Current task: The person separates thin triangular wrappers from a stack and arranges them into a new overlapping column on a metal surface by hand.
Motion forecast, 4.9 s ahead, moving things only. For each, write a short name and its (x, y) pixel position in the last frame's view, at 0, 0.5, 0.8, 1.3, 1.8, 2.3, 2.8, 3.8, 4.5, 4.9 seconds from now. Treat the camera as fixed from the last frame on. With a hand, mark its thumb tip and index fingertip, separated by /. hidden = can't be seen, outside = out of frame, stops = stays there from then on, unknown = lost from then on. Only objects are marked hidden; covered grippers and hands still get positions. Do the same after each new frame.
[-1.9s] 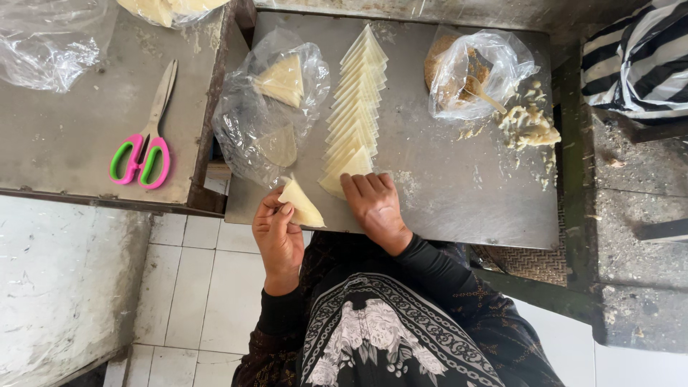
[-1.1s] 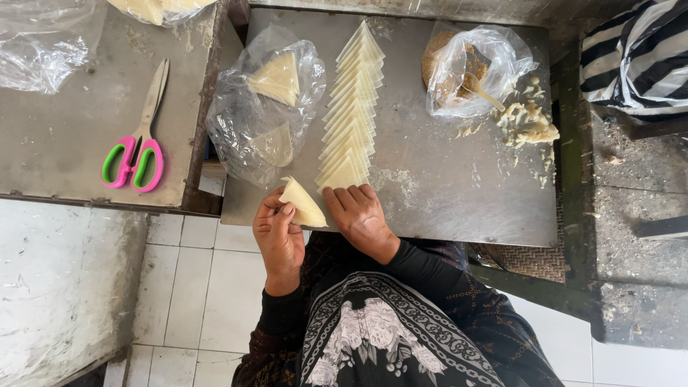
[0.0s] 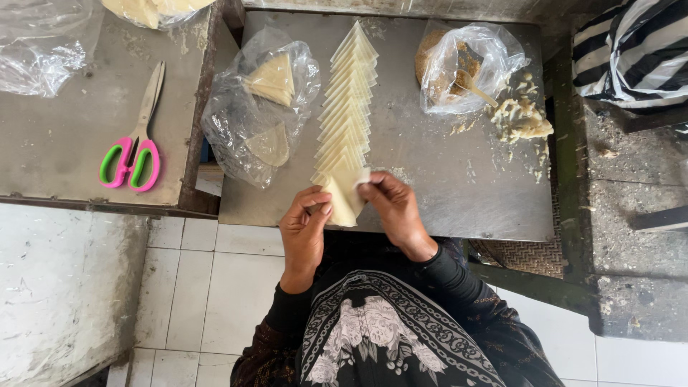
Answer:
small stack of triangular wrappers: (338, 203) (301, 200) (300, 201) (302, 202) (332, 198) (337, 198) (336, 197) (290, 205) stops
thin triangular wrapper: (354, 185) (343, 176) (337, 179) (337, 178) hidden hidden hidden hidden hidden hidden
thin triangular wrapper: hidden hidden hidden hidden hidden hidden hidden (380, 165) (338, 187) (336, 189)
left hand: (327, 207)/(328, 198) (290, 203)/(287, 195) (288, 204)/(285, 196) (289, 204)/(288, 195) (332, 211)/(322, 189) (337, 207)/(331, 191) (337, 205)/(327, 187) (284, 206)/(269, 194) stops
right hand: (365, 188)/(358, 181) (348, 207)/(339, 185) (338, 213)/(327, 188) (342, 201)/(334, 186) (340, 216)/(345, 190) (347, 209)/(351, 196) (346, 218)/(351, 201) (389, 158)/(390, 153) (336, 218)/(326, 199) (333, 223)/(322, 204)

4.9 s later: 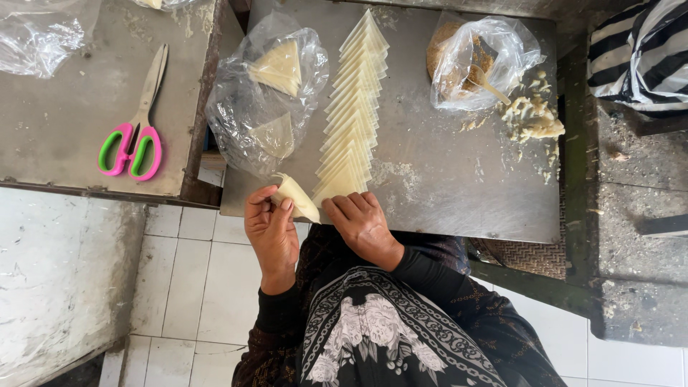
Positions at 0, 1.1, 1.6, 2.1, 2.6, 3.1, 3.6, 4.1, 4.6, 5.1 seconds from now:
small stack of triangular wrappers: (297, 198) (336, 196) (329, 198) (296, 197) (292, 201) (294, 201) (323, 205) (334, 210) (303, 202) (301, 200)
thin triangular wrapper: hidden hidden (363, 178) (343, 181) (337, 191) (338, 193) hidden hidden hidden hidden
left hand: (286, 201)/(273, 188) (333, 203)/(324, 186) (316, 203)/(305, 190) (287, 205)/(274, 195) (285, 205)/(272, 197) (286, 205)/(275, 197) (316, 206)/(307, 196) (328, 208)/(317, 194) (293, 203)/(281, 191) (292, 203)/(280, 193)
right hand: (336, 217)/(326, 198) (348, 208)/(347, 194) (379, 177)/(376, 171) (346, 212)/(335, 192) (333, 224)/(323, 204) (332, 227)/(322, 209) (336, 223)/(337, 199) (349, 202)/(345, 198) (349, 211)/(340, 199) (331, 229)/(325, 216)

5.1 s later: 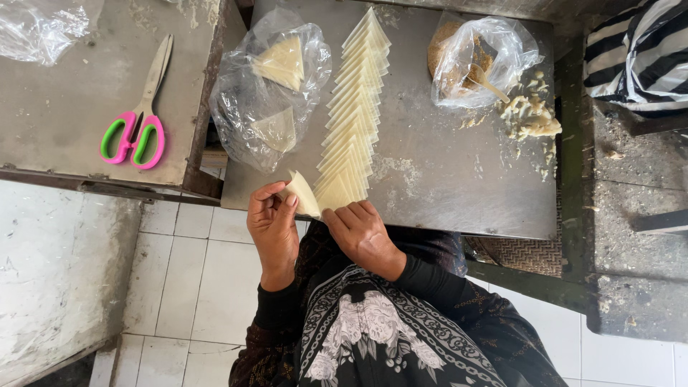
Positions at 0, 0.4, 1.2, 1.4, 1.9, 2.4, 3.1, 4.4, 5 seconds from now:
small stack of triangular wrappers: (302, 195) (302, 197) (304, 198) (304, 200) (305, 201) (305, 200) (353, 182) (359, 180) (368, 172)
thin triangular wrapper: hidden hidden hidden hidden hidden hidden hidden (415, 73) (402, 92)
left hand: (293, 198)/(281, 187) (292, 198)/(282, 187) (296, 199)/(286, 188) (297, 200)/(286, 188) (297, 200)/(285, 188) (297, 200)/(287, 188) (346, 185)/(345, 167) (346, 181)/(345, 168) (351, 175)/(349, 163)
right hand: (331, 224)/(326, 211) (332, 224)/(328, 213) (346, 211)/(336, 203) (352, 191)/(347, 176) (348, 189)/(347, 180) (347, 185)/(343, 180) (350, 203)/(362, 174) (407, 94)/(402, 86) (387, 156)/(384, 122)

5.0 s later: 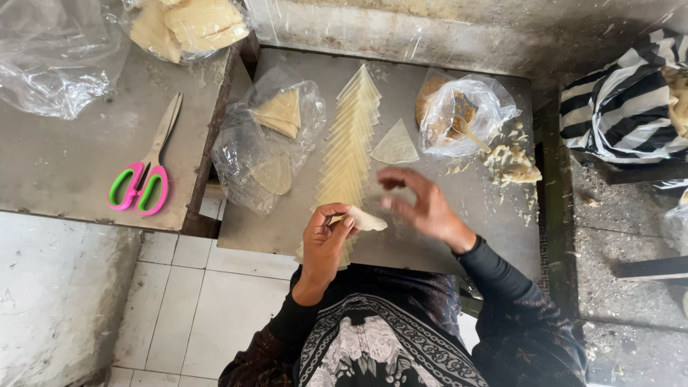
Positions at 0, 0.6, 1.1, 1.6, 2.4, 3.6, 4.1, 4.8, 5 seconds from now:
small stack of triangular wrappers: (365, 220) (396, 195) (392, 145) (394, 143) (396, 152) (396, 152) (396, 152) (396, 152) hidden
thin triangular wrapper: (273, 174) (273, 174) (273, 174) (273, 174) (273, 173) (363, 208) (386, 201) (424, 130) (398, 153)
left hand: (350, 220)/(348, 208) (318, 208)/(316, 196) (250, 191)/(244, 184) (263, 180)/(262, 173) (266, 174)/(256, 171) (344, 208)/(343, 197) (371, 219)/(368, 210) (323, 223)/(322, 217) (317, 224)/(316, 218)
right hand: (383, 204)/(381, 173) (404, 186)/(396, 184) (403, 144)/(401, 139) (396, 164)/(391, 152) (386, 167)/(389, 154) (383, 218)/(374, 189) (394, 206)/(395, 194) (440, 137)/(441, 131) (417, 145)/(413, 147)

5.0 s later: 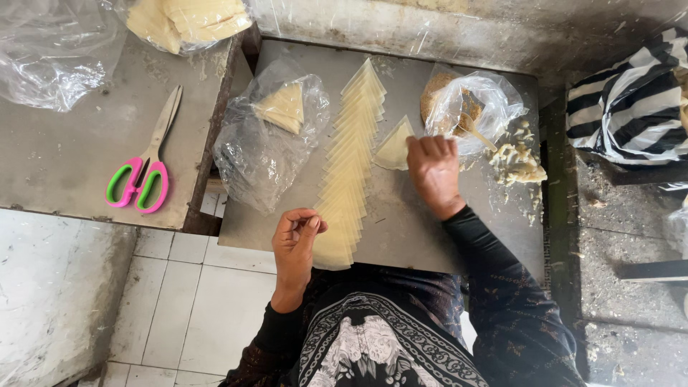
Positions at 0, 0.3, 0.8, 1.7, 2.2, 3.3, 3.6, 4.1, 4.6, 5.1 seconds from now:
clear plastic bag with wrappers: (270, 133) (270, 133) (270, 133) (265, 109) (273, 114) (271, 123) stops
left hand: (315, 220)/(314, 214) (310, 219)/(308, 214) (315, 198)/(299, 177) (233, 146)/(233, 134) (251, 157)/(253, 145) (311, 188)/(302, 174) (337, 210)/(333, 193) (342, 211)/(337, 195) (367, 196)/(361, 177) (398, 184)/(393, 151)
right hand: (417, 139)/(413, 142) (403, 165)/(401, 161) (394, 166)/(394, 162) (384, 167)/(390, 155) (386, 168)/(391, 157) (488, 161)/(473, 150) (545, 189)/(541, 162) (527, 182)/(525, 158) (516, 181)/(496, 169) (427, 158)/(405, 136)

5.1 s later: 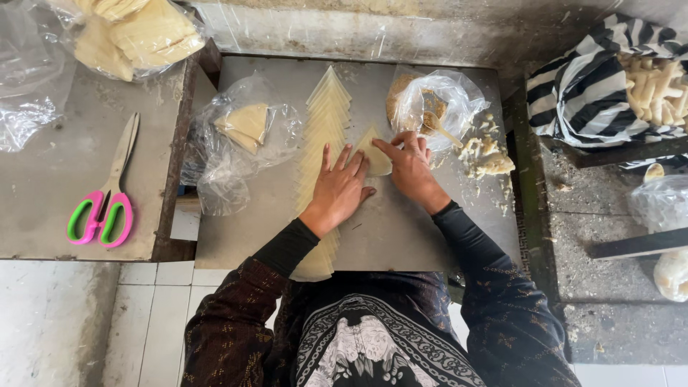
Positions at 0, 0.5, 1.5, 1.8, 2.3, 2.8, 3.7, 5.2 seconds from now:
left hand: (373, 190)/(365, 158) (377, 192)/(363, 158) (376, 191)/(361, 162) (377, 186)/(360, 163) (340, 152)/(343, 144) (297, 232)/(294, 208) (305, 234)/(301, 209) (309, 218)/(309, 191)
right hand: (400, 162)/(376, 142) (400, 144)/(384, 126) (387, 128)/(370, 112) (404, 125)/(383, 104) (383, 198)/(365, 177) (327, 261)/(308, 235) (325, 270)/(313, 239) (330, 263)/(319, 239)

